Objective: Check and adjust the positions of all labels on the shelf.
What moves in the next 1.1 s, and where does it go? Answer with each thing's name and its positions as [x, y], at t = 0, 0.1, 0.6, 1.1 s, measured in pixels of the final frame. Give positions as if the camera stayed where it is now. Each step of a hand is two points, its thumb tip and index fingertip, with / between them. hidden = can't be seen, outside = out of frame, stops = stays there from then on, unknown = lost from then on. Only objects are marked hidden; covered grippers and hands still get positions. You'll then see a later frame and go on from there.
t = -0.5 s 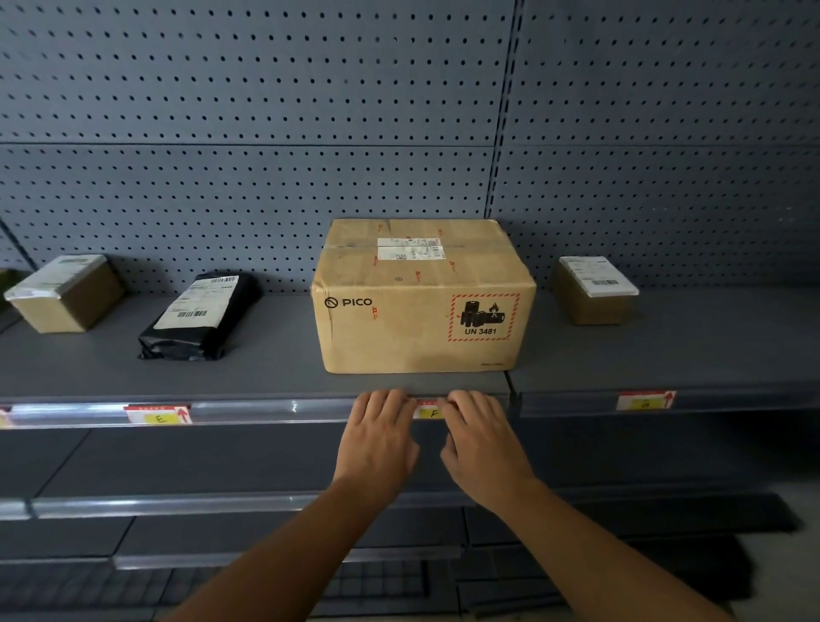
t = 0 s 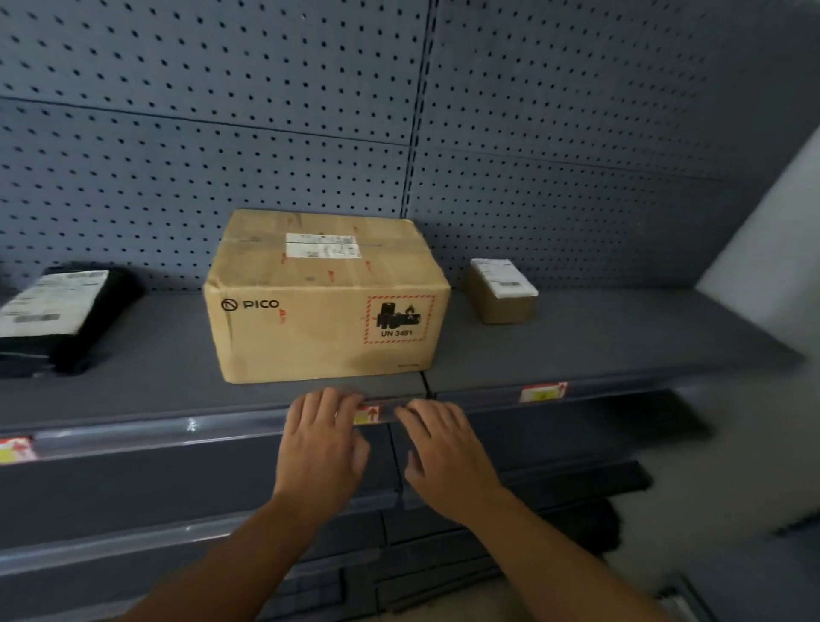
left hand: [356, 438]/[356, 403] [398, 437]/[398, 405] [539, 420]/[537, 389] [542, 419]/[541, 388]
right hand: [416, 454]/[404, 411] [460, 453]/[447, 411] [567, 427]/[560, 387] [569, 416]/[553, 388]

